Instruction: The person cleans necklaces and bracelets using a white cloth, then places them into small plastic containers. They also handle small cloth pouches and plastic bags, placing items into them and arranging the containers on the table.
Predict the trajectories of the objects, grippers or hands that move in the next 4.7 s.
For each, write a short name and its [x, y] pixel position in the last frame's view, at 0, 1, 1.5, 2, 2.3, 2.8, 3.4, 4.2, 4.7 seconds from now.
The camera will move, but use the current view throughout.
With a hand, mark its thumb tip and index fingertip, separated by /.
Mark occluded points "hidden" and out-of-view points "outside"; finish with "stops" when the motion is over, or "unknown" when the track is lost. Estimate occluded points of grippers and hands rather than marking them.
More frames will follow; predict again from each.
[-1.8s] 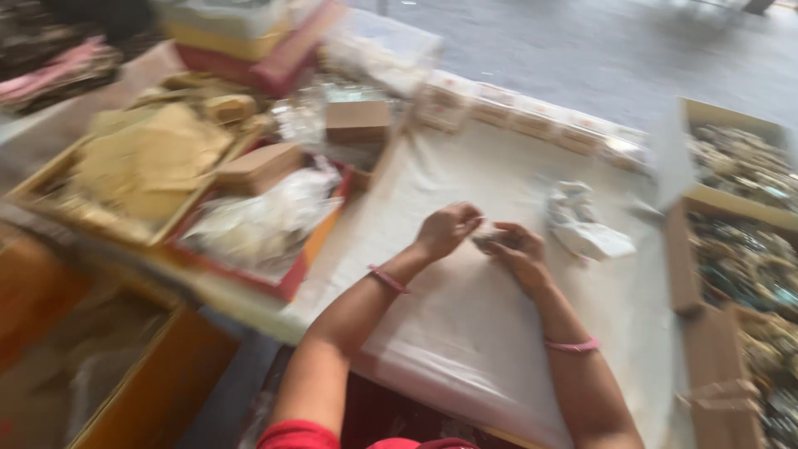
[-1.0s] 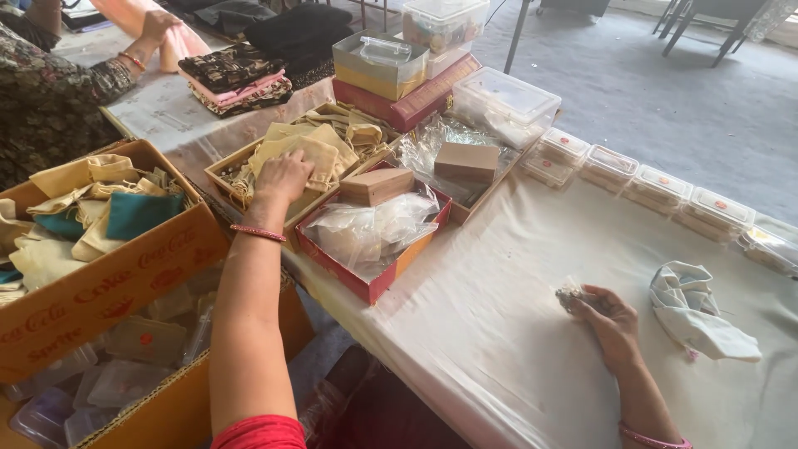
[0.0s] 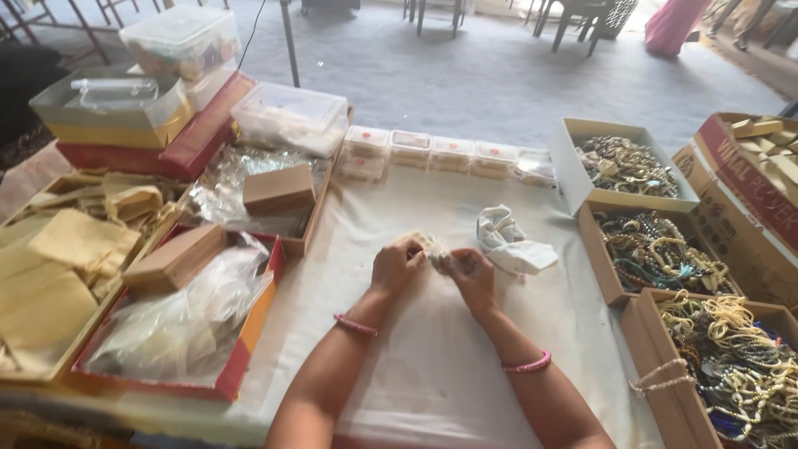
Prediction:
left hand: [426, 253]/[422, 249] [429, 264]/[425, 260] [428, 267]/[426, 259] [422, 267]/[423, 260] [421, 269]/[421, 258] [419, 269]/[412, 262] [419, 264]/[413, 259] [418, 262]/[413, 255] [416, 269]/[421, 238]
right hand: [445, 261]/[449, 254] [436, 271]/[442, 261] [435, 274]/[436, 257] [432, 275]/[433, 259] [428, 271]/[432, 259] [430, 270]/[432, 258] [423, 261]/[425, 248] [421, 264]/[417, 246] [424, 275]/[415, 250]

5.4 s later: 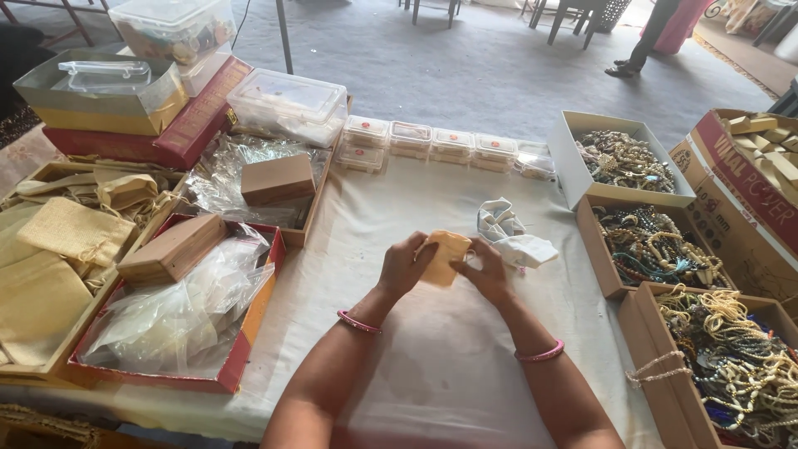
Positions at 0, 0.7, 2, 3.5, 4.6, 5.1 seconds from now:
left hand: [436, 248]/[433, 244] [439, 273]/[438, 265] [422, 290]/[435, 274] [435, 280]/[440, 259] [436, 263]/[434, 246] [442, 267]/[436, 259]
right hand: [454, 256]/[456, 247] [447, 278]/[449, 269] [455, 275]/[448, 272] [440, 300]/[440, 281] [447, 269]/[453, 250] [444, 276]/[454, 248]

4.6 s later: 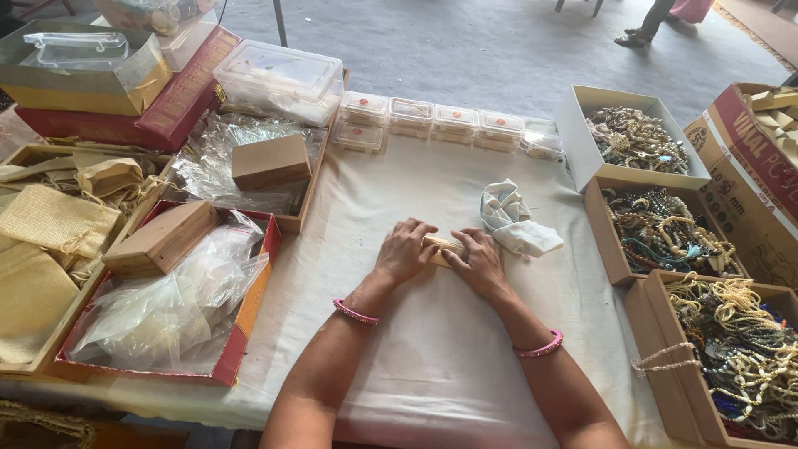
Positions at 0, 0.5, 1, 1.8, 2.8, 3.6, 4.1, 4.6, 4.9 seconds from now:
small beige cloth pouch: [440, 251] [452, 246] [448, 247] [460, 247] [469, 243] [466, 245] [462, 236] [460, 237] [448, 246]
small clear plastic container with red sticker: hidden hidden hidden hidden hidden outside [418, 277] [424, 258] [403, 213]
left hand: [435, 247]/[433, 230] [442, 252]/[436, 243] [426, 233]/[423, 230] outside outside outside [402, 276]/[405, 241] [438, 266]/[424, 218] [420, 225]/[399, 189]
right hand: [446, 253]/[453, 234] [444, 260]/[454, 231] [447, 252]/[448, 239] [459, 247]/[459, 235] [466, 245]/[468, 231] [466, 247]/[468, 233] [462, 237]/[466, 225] [462, 237]/[460, 228] [452, 253]/[449, 240]

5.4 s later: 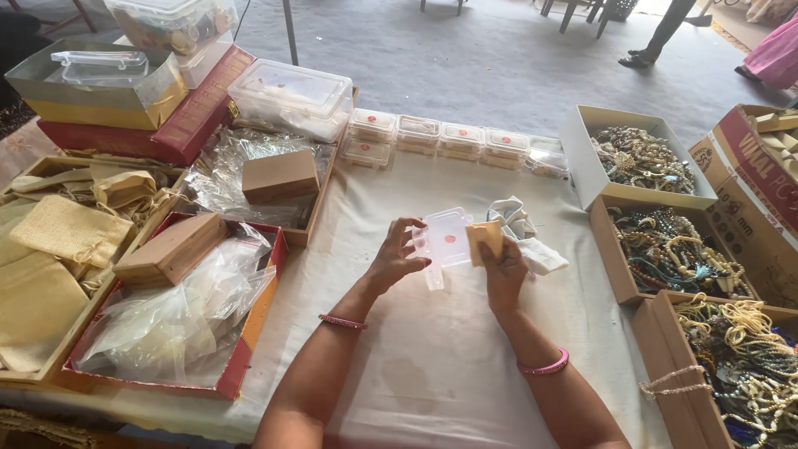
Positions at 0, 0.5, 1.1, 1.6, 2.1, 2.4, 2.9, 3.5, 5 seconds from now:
small beige cloth pouch: [484, 242] [438, 261] [449, 265] hidden hidden hidden hidden hidden hidden
small clear plastic container with red sticker: [438, 246] [449, 253] [451, 263] [446, 265] [443, 264] [442, 244] [460, 142] [549, 152] [386, 143]
left hand: [428, 260]/[418, 226] [435, 289]/[433, 233] [451, 300]/[440, 256] [450, 308]/[453, 248] [472, 346]/[465, 322] [485, 379]/[473, 352] [482, 367]/[473, 347] [474, 337]/[467, 334] unknown
right hand: [483, 246]/[490, 235] [453, 266]/[450, 260] [463, 272]/[467, 255] [465, 269]/[460, 263] [451, 283]/[444, 263] [444, 258]/[444, 249] [460, 148]/[462, 145] [561, 149]/[559, 146] [402, 143]/[398, 139]

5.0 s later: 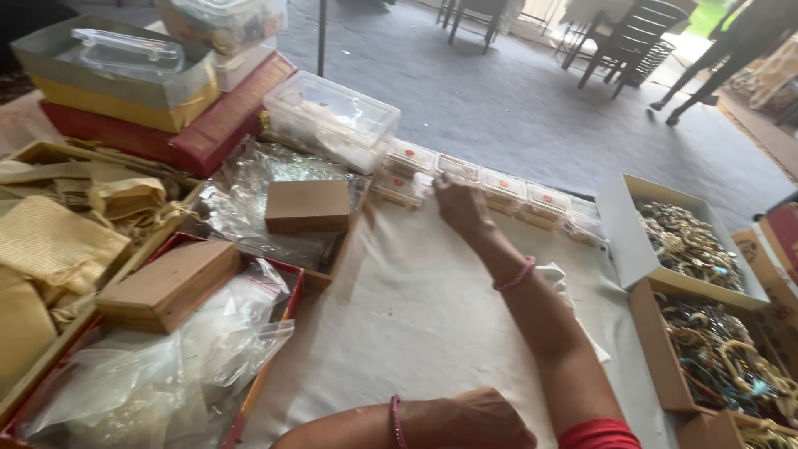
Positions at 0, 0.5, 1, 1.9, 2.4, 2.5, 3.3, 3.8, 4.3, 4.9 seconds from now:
small clear plastic container with red sticker: [428, 185] [402, 164] [407, 182] stops
right hand: [447, 189]/[442, 183] [399, 176]/[396, 168] [447, 179]/[443, 169] [784, 374]/outside [768, 377]/[770, 366] [781, 385]/[777, 373] outside [789, 431]/[779, 406] outside outside

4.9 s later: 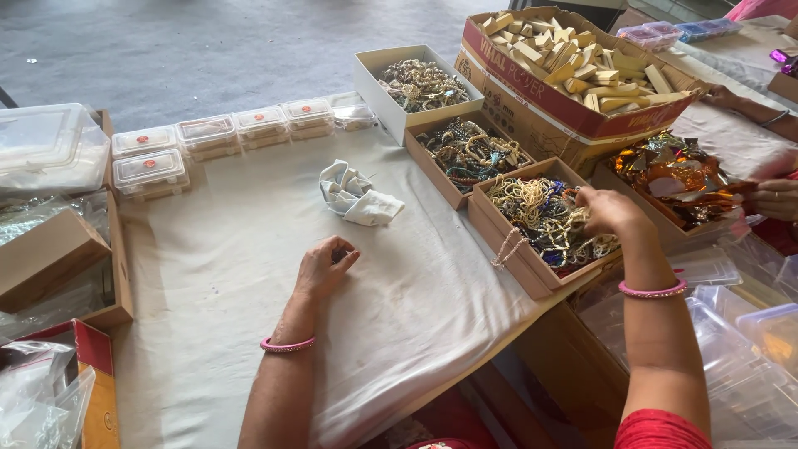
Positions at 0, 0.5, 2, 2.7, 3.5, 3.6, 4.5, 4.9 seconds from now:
cream bead necklace with tassel: hidden [544, 192] [439, 263] [367, 238] [368, 272] [352, 274] [340, 274] [274, 269]
white cleaning cloth: [357, 197] [357, 197] [357, 197] [357, 197] [357, 197] [357, 197] [413, 169] [308, 297]
left hand: [357, 253]/[350, 250] [356, 253]/[350, 249] [449, 267]/[438, 230] [372, 226]/[382, 222] [373, 233]/[378, 231] [368, 233]/[361, 240] [301, 229]/[295, 231] [244, 257]/[233, 259]
right hand: [586, 232]/[582, 200] [568, 172]/[570, 160] [461, 241]/[453, 240] [509, 248]/[506, 231] [376, 233]/[373, 222] [366, 233]/[360, 219] [387, 188]/[401, 171] [308, 303]/[296, 294]

